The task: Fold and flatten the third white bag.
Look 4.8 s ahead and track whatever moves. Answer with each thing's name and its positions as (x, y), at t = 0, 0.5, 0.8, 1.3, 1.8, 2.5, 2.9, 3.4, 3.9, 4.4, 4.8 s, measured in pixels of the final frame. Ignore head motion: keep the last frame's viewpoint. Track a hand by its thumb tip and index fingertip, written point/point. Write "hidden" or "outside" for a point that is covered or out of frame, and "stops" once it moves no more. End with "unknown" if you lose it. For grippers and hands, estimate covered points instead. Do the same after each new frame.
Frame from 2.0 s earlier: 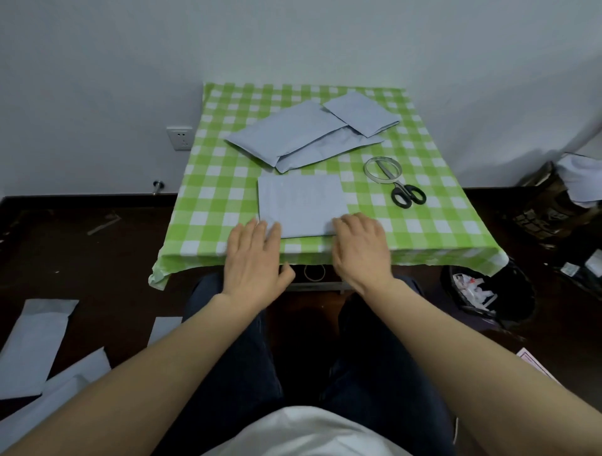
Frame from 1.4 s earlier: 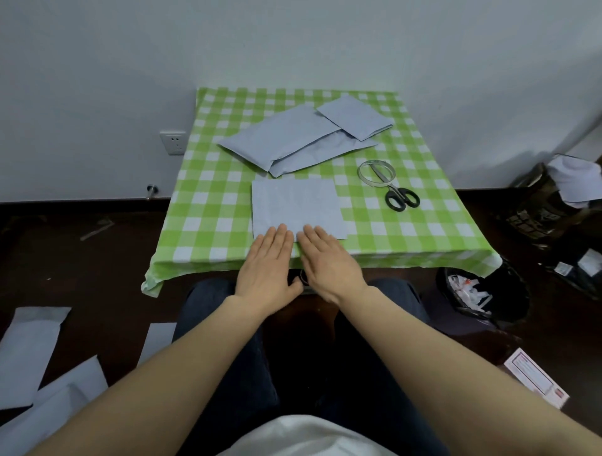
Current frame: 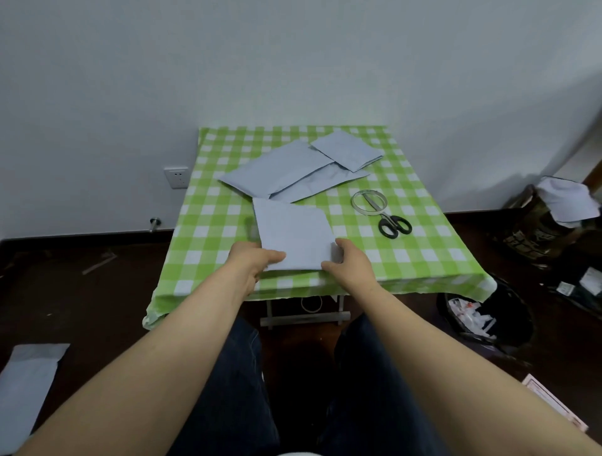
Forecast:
folded white mailer bag: (295, 236) (300, 208) (296, 193) (301, 142) (285, 140) stops
white mailer bag with open flap: (277, 168) (277, 168) (277, 168) (277, 168) (271, 166) (277, 177) (265, 236) (266, 247) (295, 170) (286, 199) (288, 220)
left hand: (285, 255)/(275, 253) (267, 228)/(269, 225) (257, 216)/(259, 215) (256, 183)/(247, 166) (268, 186)/(258, 168) (250, 192)/(252, 185) (230, 237)/(238, 231) (276, 299)/(284, 253) (240, 194)/(252, 176) (263, 186)/(258, 184) (271, 206)/(261, 204)
right hand: (322, 261)/(338, 238) (330, 236)/(334, 235) (329, 221)/(331, 217) (323, 174)/(317, 163) (297, 181)/(287, 169) (303, 185)/(297, 186) (287, 241)/(289, 243) (331, 239)/(345, 217) (344, 186)/(337, 179) (310, 176)/(309, 176) (306, 207)/(312, 201)

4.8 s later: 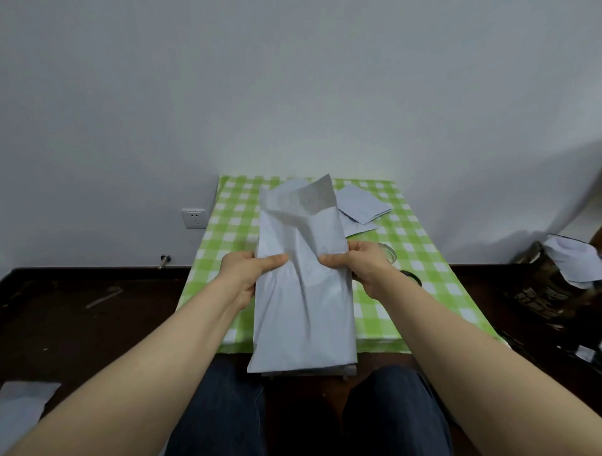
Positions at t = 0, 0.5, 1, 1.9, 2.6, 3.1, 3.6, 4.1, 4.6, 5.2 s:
white mailer bag with open flap: (303, 275) (299, 282) (300, 295) (297, 294) (295, 300) stops
left hand: (287, 261)/(277, 257) (274, 281)/(274, 271) (258, 278)/(271, 277) (305, 329)/(298, 282) (286, 318)/(291, 304) (281, 325)/(287, 323) (296, 323)/(295, 326) (293, 328)/(293, 329) (298, 328)/(298, 317) (290, 333)/(300, 324)
right hand: (320, 262)/(326, 256) (330, 279)/(336, 276) (338, 270)/(332, 270) (322, 287)/(337, 275) (320, 308)/(337, 304) (324, 318)/(347, 312) (324, 322)/(347, 315) (322, 324)/(347, 314) (323, 326)/(348, 317) (339, 312)/(317, 295)

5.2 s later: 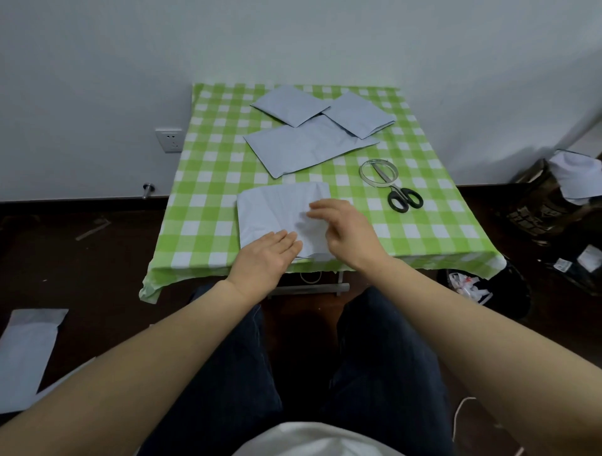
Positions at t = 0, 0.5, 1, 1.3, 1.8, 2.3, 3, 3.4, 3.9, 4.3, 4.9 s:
left hand: (284, 255)/(294, 246) (286, 258)/(295, 246) (278, 259)/(287, 247) (252, 258)/(272, 252) (261, 255)/(268, 256) (250, 243)/(253, 249) (299, 206)/(289, 178) (297, 212)/(291, 181) (293, 213)/(286, 178) (288, 206)/(284, 180) (288, 205)/(284, 183)
right hand: (335, 231)/(312, 215) (331, 265)/(304, 234) (342, 288)/(315, 251) (314, 272)/(312, 249) (313, 269)/(307, 246) (309, 267)/(306, 247) (308, 273)/(306, 248) (295, 206)/(303, 227) (295, 193)/(300, 179) (298, 204)/(301, 185) (299, 203)/(300, 188)

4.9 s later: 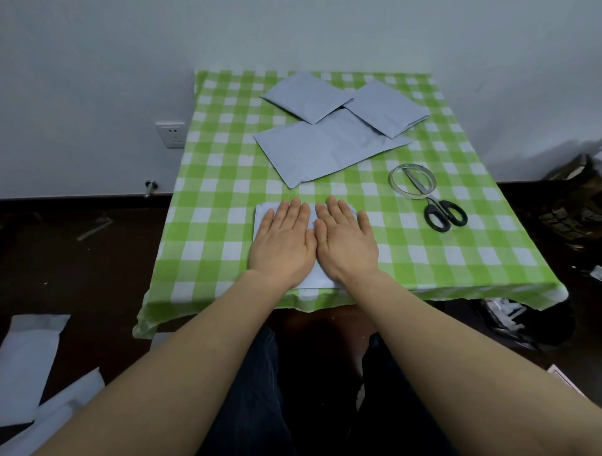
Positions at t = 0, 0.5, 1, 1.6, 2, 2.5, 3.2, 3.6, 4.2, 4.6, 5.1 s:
left hand: (308, 223)/(303, 195) (307, 227)/(285, 199) (246, 205)/(250, 181) (254, 208)/(256, 194) (263, 198)/(264, 190) (274, 186)/(286, 160) (305, 219)/(286, 190) (304, 221)/(300, 190) (299, 211)/(286, 185) (304, 233)/(295, 199) (304, 233)/(287, 202)
right hand: (321, 220)/(321, 199) (321, 220)/(324, 200) (323, 221)/(325, 199) (323, 222)/(325, 199) (323, 222)/(325, 200) (323, 222)/(326, 199) (336, 223)/(341, 200) (307, 208)/(305, 197) (345, 204)/(346, 202) (322, 233)/(327, 205) (323, 231)/(330, 208)

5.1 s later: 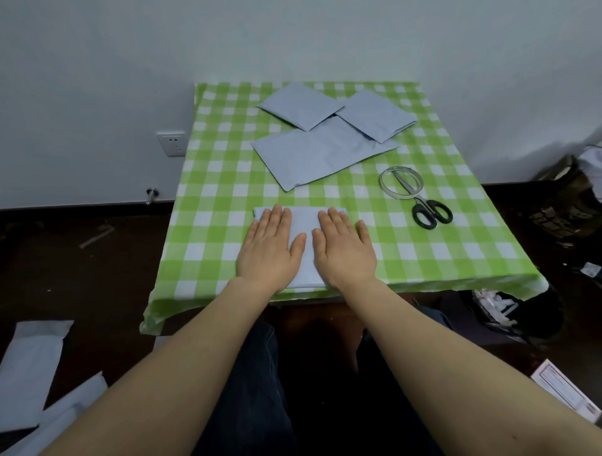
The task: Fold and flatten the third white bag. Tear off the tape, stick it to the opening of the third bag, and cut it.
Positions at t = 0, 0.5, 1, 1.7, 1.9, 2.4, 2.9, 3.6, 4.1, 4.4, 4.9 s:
white mailer bag with open flap: (304, 248) (303, 246) (303, 247) (303, 249) (304, 249) (313, 234) (305, 230) (305, 238) stops
thin roll of white tape: (401, 182) (401, 182) (401, 182) (401, 182) (401, 182) (401, 182) (401, 182) (401, 182) (399, 179) (386, 161) (340, 172)
left hand: (299, 232)/(283, 204) (300, 226)/(295, 197) (295, 231)/(274, 202) (309, 241)/(300, 209) (307, 244)/(293, 211) (345, 271)/(334, 225) (349, 259)/(331, 220) (266, 212)/(259, 210) (314, 218)/(317, 205) (312, 207)/(314, 193) (338, 176)/(338, 167)
right hand: (317, 229)/(323, 208) (310, 220)/(310, 201) (330, 222)/(334, 204) (317, 240)/(319, 213) (329, 240)/(332, 215) (409, 210)/(399, 198) (381, 208)/(369, 192) (334, 209)/(348, 218) (410, 203)/(402, 190) (390, 172)/(386, 176) (346, 196)/(341, 187)

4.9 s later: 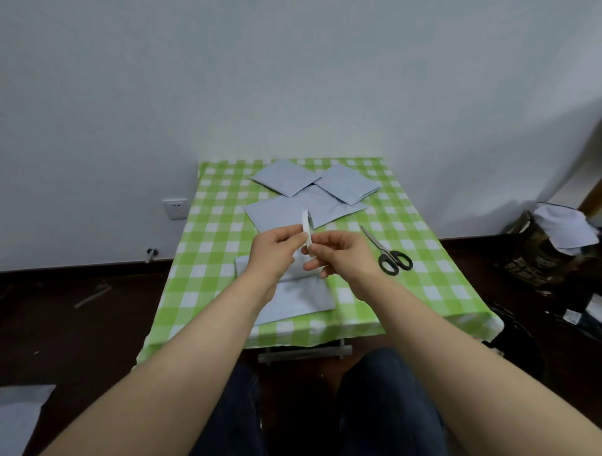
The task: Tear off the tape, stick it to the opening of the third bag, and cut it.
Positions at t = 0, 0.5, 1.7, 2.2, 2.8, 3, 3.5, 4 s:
thin roll of white tape: (308, 230) (291, 233) (290, 240) (307, 247) (314, 236) (321, 240) (341, 266) (333, 244)
left hand: (304, 233)/(305, 226) (290, 240)/(303, 230) (285, 229)/(294, 234) (289, 234)/(286, 236) (266, 224)/(263, 227) (251, 233)/(246, 237) (251, 279)/(246, 284) (242, 257)/(238, 258)
right hand: (312, 248)/(308, 242) (295, 255)/(289, 251) (301, 249)/(295, 260) (304, 223)/(306, 237) (309, 219)/(304, 231) (315, 226)/(311, 236) (333, 255)/(335, 264) (328, 228)/(333, 238)

